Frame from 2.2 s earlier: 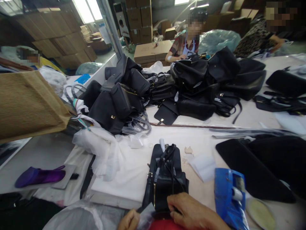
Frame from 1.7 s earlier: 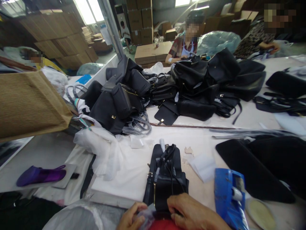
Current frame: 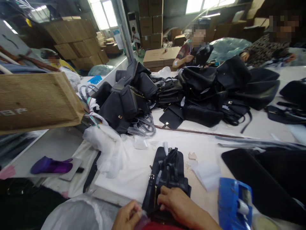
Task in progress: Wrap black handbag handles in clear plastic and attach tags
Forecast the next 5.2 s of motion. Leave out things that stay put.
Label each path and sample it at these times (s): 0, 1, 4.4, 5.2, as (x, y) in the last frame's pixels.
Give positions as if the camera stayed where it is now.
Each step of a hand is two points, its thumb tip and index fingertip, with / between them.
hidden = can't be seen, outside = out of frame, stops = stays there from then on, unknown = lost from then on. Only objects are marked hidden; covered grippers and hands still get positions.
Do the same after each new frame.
small black handbag with gold zipper: (169, 180) (168, 179) (165, 174) (166, 173)
clear plastic handle sleeve: (142, 220) (140, 212) (121, 212) (134, 207)
left hand: (144, 212)/(140, 218) (139, 202)/(138, 209) (120, 201)/(121, 208) (131, 198)/(132, 204)
right hand: (164, 208)/(162, 209) (157, 202)/(155, 202) (144, 200)/(136, 190) (150, 202)/(148, 196)

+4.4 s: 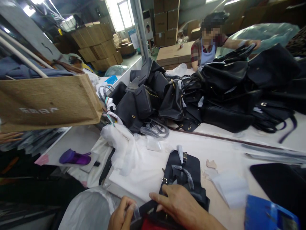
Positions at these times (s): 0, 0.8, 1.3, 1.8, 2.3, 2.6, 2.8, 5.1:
clear plastic handle sleeve: (135, 215) (148, 211) (153, 209) (159, 206) (161, 204) (162, 205) (162, 203) (146, 222)
left hand: (135, 203)/(136, 210) (145, 202)/(146, 208) unknown
right hand: (159, 208)/(151, 195) (166, 211)/(163, 204) (168, 209)/(168, 205) (171, 203)/(167, 199) (168, 204)/(167, 202) (170, 204)/(167, 200) (169, 204)/(167, 201) (159, 211)/(157, 212)

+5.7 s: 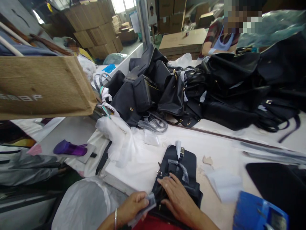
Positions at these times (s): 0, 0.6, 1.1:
right hand: (165, 199)/(158, 183) (170, 193)/(163, 183) (160, 208)/(159, 205)

